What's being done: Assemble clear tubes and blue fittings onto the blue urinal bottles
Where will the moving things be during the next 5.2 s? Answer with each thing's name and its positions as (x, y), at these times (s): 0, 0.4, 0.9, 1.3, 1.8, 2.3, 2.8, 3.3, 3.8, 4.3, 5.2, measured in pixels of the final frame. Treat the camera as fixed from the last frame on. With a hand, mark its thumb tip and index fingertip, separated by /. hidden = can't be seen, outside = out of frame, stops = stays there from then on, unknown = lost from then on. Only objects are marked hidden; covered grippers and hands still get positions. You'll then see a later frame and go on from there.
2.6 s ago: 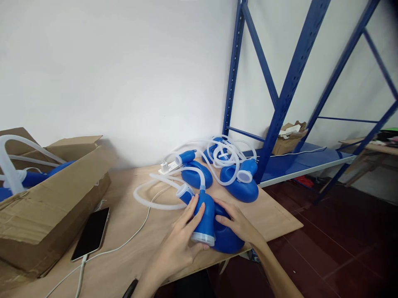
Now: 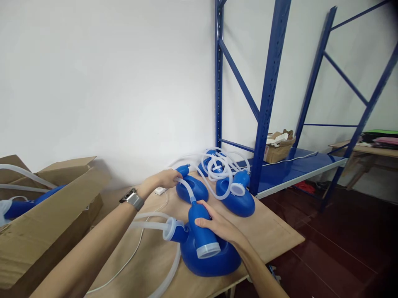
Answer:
clear corrugated tube: (134, 222) (137, 195) (123, 205) (125, 213) (126, 218) (124, 218) (122, 222) (116, 224) (115, 225) (109, 227) (111, 228)
left hand: (176, 185)/(184, 182) (182, 197)/(198, 190) (186, 198)/(179, 205) (191, 199)/(195, 203) (193, 193)/(189, 207) (194, 197)/(184, 205) (193, 188)/(186, 203) (194, 189)/(185, 202) (196, 191)/(186, 204) (195, 190)/(185, 203) (194, 197)/(186, 204)
right hand: (194, 220)/(192, 203) (194, 220)/(193, 203) (194, 220)/(194, 202) (196, 220)/(201, 204) (197, 219)/(202, 204) (197, 220)/(201, 204) (197, 219)/(200, 203) (197, 220)/(200, 202) stops

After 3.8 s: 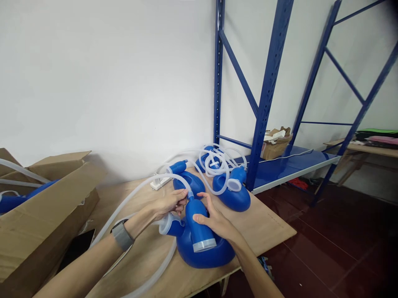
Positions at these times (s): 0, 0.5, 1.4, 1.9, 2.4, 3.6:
clear corrugated tube: (111, 219) (104, 221) (106, 222) stops
left hand: (193, 186)/(183, 198) (192, 185)/(182, 198) (191, 192)/(182, 199) (189, 196)/(182, 200) stops
right hand: (192, 214)/(197, 196) (192, 214)/(196, 196) (192, 214)/(196, 195) (192, 215)/(193, 188) (191, 217)/(191, 193) (193, 216)/(191, 194)

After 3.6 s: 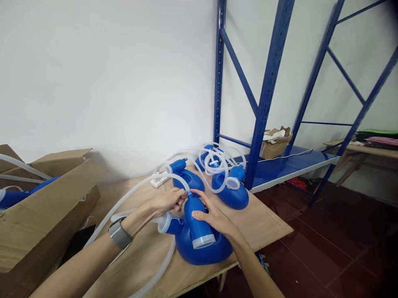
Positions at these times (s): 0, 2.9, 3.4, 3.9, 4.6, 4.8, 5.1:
blue funnel fitting: (198, 220) (127, 179) stops
clear corrugated tube: (106, 220) (70, 164) stops
blue urinal bottle: (190, 181) (188, 186) (185, 202) (173, 250) (180, 250) stops
blue funnel fitting: (177, 166) (184, 166) (178, 177) (167, 202) (163, 206) (166, 208) (165, 210)
clear corrugated tube: hidden (174, 155) (189, 168) (229, 244) (245, 220) stops
translucent round cap: hidden (176, 169) (166, 182) (145, 209) (141, 214) (146, 217) (146, 218)
right hand: (191, 213)/(190, 191) (179, 171)/(184, 158) (183, 191)/(186, 179) (174, 228)/(174, 207) (159, 240)/(160, 196) (161, 229)/(160, 196) (162, 229)/(160, 199)

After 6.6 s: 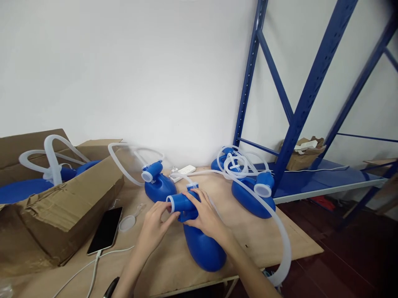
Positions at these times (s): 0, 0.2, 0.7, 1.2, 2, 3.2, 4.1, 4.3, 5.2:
blue urinal bottle: (205, 243) (205, 242) (209, 237) (209, 238) (208, 234) (208, 228) stops
blue funnel fitting: (182, 201) (181, 203) (188, 197) (183, 200) (185, 222) (191, 276) (189, 274) (190, 268) hidden
clear corrugated tube: (282, 231) (282, 231) (282, 231) (282, 231) (285, 237) (288, 252) (294, 264) (298, 258) (250, 251)
white plastic ring: (170, 204) (168, 206) (137, 220) (142, 222) stops
metal wire hose clamp: hidden hidden hidden hidden hidden (191, 241) (185, 234) (185, 230) hidden
left hand: (178, 211)/(174, 210) (176, 210)/(168, 217) (143, 220)/(141, 221) (182, 201)/(176, 192) (184, 227)/(179, 217) (186, 233)/(179, 250) (180, 228)/(179, 247) (174, 229)/(177, 227) outside
right hand: (186, 220)/(181, 191) (186, 223)/(179, 194) (190, 221)/(197, 180) (192, 213)/(201, 179) (197, 197)/(197, 200) (188, 217)/(173, 208) (195, 205)/(185, 195) (200, 261)/(205, 227) unknown

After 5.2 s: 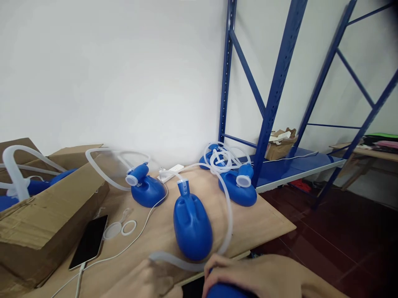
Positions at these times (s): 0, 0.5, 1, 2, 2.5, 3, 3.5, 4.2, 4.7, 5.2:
blue funnel fitting: hidden hidden (217, 276) (209, 272) (217, 296) (235, 250) (181, 260) (185, 281) (187, 270) (207, 259)
clear corrugated tube: (228, 236) (221, 231) (213, 225) (214, 216) (210, 235) (215, 295) (227, 275) (219, 296) (223, 296) outside
metal wire hose clamp: hidden hidden (184, 291) (188, 249) (187, 275) (211, 222) (166, 254) (172, 293) (175, 287) outside

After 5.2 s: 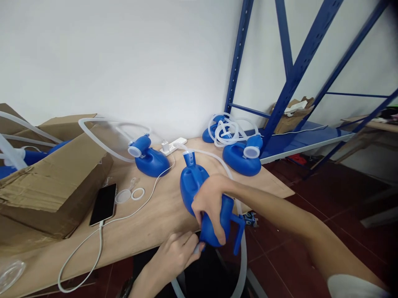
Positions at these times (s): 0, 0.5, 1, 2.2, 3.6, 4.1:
blue funnel fitting: (218, 222) (200, 211) (159, 191) (168, 179) stops
clear corrugated tube: (244, 261) (251, 246) (234, 204) (272, 213) (282, 220) (282, 222)
metal wire hose clamp: (192, 250) (197, 259) (145, 234) (174, 208) (183, 233) hidden
left hand: (199, 243)/(195, 252) (193, 249)/(184, 269) (140, 231)/(145, 248) (170, 210)/(173, 213) (180, 231)/(182, 245) (188, 239)/(195, 246)
right hand: (226, 245)/(215, 234) (210, 227)/(184, 213) (166, 190)/(151, 187) (186, 218)/(181, 208) (188, 229)/(185, 237) (181, 239)/(186, 230)

